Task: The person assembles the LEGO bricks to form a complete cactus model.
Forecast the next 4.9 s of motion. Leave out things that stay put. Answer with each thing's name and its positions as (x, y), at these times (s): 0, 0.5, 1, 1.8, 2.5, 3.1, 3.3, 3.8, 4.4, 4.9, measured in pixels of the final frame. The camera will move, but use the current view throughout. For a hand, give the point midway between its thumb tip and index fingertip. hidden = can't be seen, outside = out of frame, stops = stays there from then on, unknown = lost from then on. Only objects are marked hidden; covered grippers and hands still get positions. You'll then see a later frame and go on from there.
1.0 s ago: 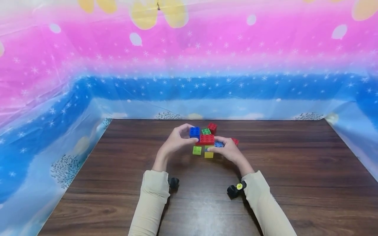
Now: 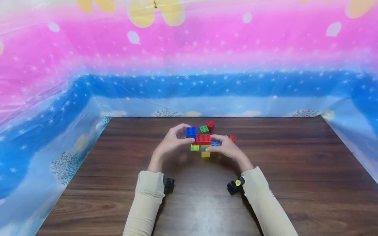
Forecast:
dark blue square brick: (191, 132) (182, 136) (174, 137) (172, 137) (173, 137) stops
multicolored LEGO cactus assembly: (205, 146) (197, 149) (190, 150) (188, 151) (188, 150) stops
lime green square brick: (194, 148) (194, 148) (194, 148) (196, 145) (200, 142) (207, 138) (207, 139) (205, 143) (204, 145) (204, 146)
left hand: (190, 134) (182, 137) (174, 138) stops
right hand: (202, 142) (204, 139) (196, 143) (193, 145) (197, 141) (203, 137) (202, 139) (200, 143) (199, 145) (199, 146)

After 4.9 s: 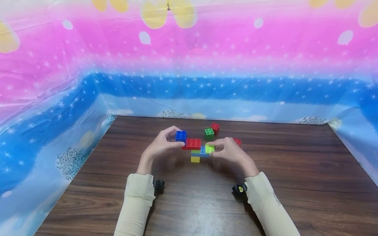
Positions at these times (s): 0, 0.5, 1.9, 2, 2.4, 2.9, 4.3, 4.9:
right hand: (204, 148) (199, 148) (198, 146) (198, 146) (198, 146) (199, 146) (210, 139) (227, 133)

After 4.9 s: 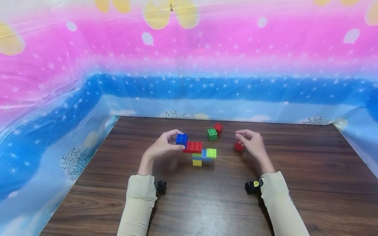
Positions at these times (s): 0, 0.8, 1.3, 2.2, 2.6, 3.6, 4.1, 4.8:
red square brick: (239, 146) (240, 143) (240, 143) (233, 135) (222, 144) (219, 146) stops
right hand: (230, 133) (235, 139) (233, 141) (226, 133) (214, 142) (213, 145) (212, 145) (210, 146)

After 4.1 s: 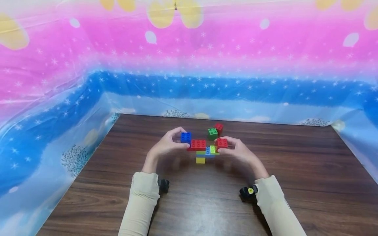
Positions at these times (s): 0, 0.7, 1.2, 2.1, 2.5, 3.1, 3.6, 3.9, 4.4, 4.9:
right hand: (212, 145) (211, 145) (211, 145) (217, 144) (219, 139) (217, 131) (217, 127) stops

